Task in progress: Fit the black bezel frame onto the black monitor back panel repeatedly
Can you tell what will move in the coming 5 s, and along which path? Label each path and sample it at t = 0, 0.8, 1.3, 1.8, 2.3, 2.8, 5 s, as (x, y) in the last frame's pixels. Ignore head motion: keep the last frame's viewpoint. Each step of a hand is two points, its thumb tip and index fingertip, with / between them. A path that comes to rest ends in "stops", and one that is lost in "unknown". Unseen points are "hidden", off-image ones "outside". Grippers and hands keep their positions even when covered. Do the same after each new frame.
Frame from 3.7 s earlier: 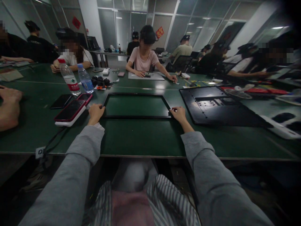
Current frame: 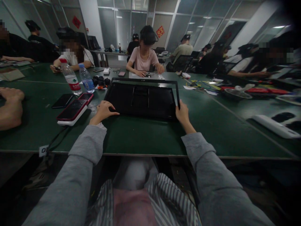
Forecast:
black monitor back panel: (141, 101) (140, 101) (142, 101) (141, 101) (141, 101) (140, 104) (216, 104)
left hand: (120, 114)/(114, 110) (107, 104)/(105, 102) (108, 103)/(106, 105) (108, 104)/(105, 104) (108, 104)/(105, 106) (106, 104)/(104, 107) (98, 99)/(101, 107)
right hand: (176, 105)/(178, 98) (173, 108)/(176, 103) (175, 106)/(178, 104) (175, 105)/(176, 103) (173, 107)/(175, 103) (173, 108)/(173, 106) unknown

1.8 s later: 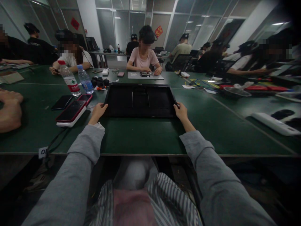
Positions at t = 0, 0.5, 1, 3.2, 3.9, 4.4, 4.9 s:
black bezel frame: (140, 100) (140, 100) (139, 103) hidden (179, 84) (144, 90) (136, 101)
black monitor back panel: (140, 101) (140, 101) (139, 104) (214, 103) stops
left hand: (107, 105)/(104, 105) (107, 104)/(104, 106) (105, 105)/(103, 108) (97, 100)/(100, 108) (96, 99)/(100, 106) (107, 98)/(103, 97) (106, 105)/(105, 104)

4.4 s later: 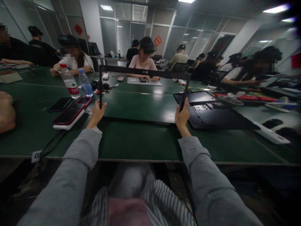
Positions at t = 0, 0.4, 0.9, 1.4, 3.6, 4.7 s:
black bezel frame: (142, 96) (135, 106) (136, 108) (137, 109) (147, 90) (142, 104)
black monitor back panel: (209, 110) (209, 110) (209, 110) (209, 110) (145, 105) (142, 105)
left hand: (106, 102)/(102, 100) (105, 109)/(104, 108) (105, 112)/(104, 109) (113, 111)/(109, 106) (117, 111)/(112, 109) (118, 116)/(114, 114)
right hand: (178, 106)/(186, 99) (168, 114)/(170, 109) (170, 114)/(169, 109) (170, 115)/(169, 110) (176, 107)/(175, 104) (171, 112)/(174, 107)

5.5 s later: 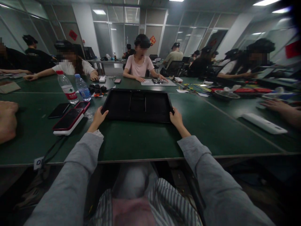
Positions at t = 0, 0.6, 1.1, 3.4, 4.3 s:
black bezel frame: (138, 105) (136, 108) (136, 108) (198, 92) (141, 96)
black monitor back panel: (138, 105) (136, 108) (136, 110) (207, 107) (207, 107)
left hand: (108, 110)/(104, 106) (104, 111)/(101, 110) (103, 111)/(101, 109) (105, 111)/(104, 113) (103, 107)/(101, 105)
right hand: (169, 112)/(171, 107) (168, 109)/(169, 105) (169, 112)/(170, 107) (198, 106)/(214, 97) unknown

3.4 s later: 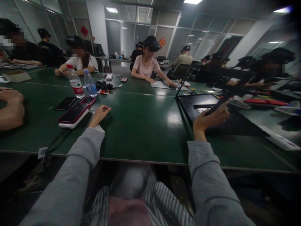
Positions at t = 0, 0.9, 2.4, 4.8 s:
black bezel frame: (208, 97) (147, 96) (139, 109) (144, 81)
left hand: (110, 108)/(109, 110) (108, 104)/(106, 102) (106, 111)/(105, 107) (117, 106)/(112, 106)

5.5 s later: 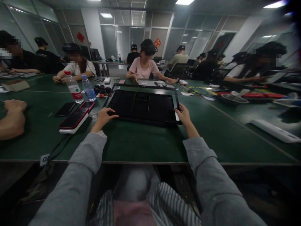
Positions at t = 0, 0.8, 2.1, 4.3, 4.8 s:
black bezel frame: (142, 103) (142, 104) (140, 110) (214, 108) (189, 95)
black monitor back panel: (142, 106) (142, 107) (140, 110) (213, 110) (213, 110)
left hand: (118, 116)/(115, 113) (118, 118)/(115, 116) (107, 111)/(104, 113) (104, 112)/(99, 116) (104, 112)/(100, 116)
right hand: (174, 108)/(175, 103) (173, 112)/(176, 105) (172, 112)/(172, 109) (223, 121)/(238, 113) (191, 106)/(197, 96)

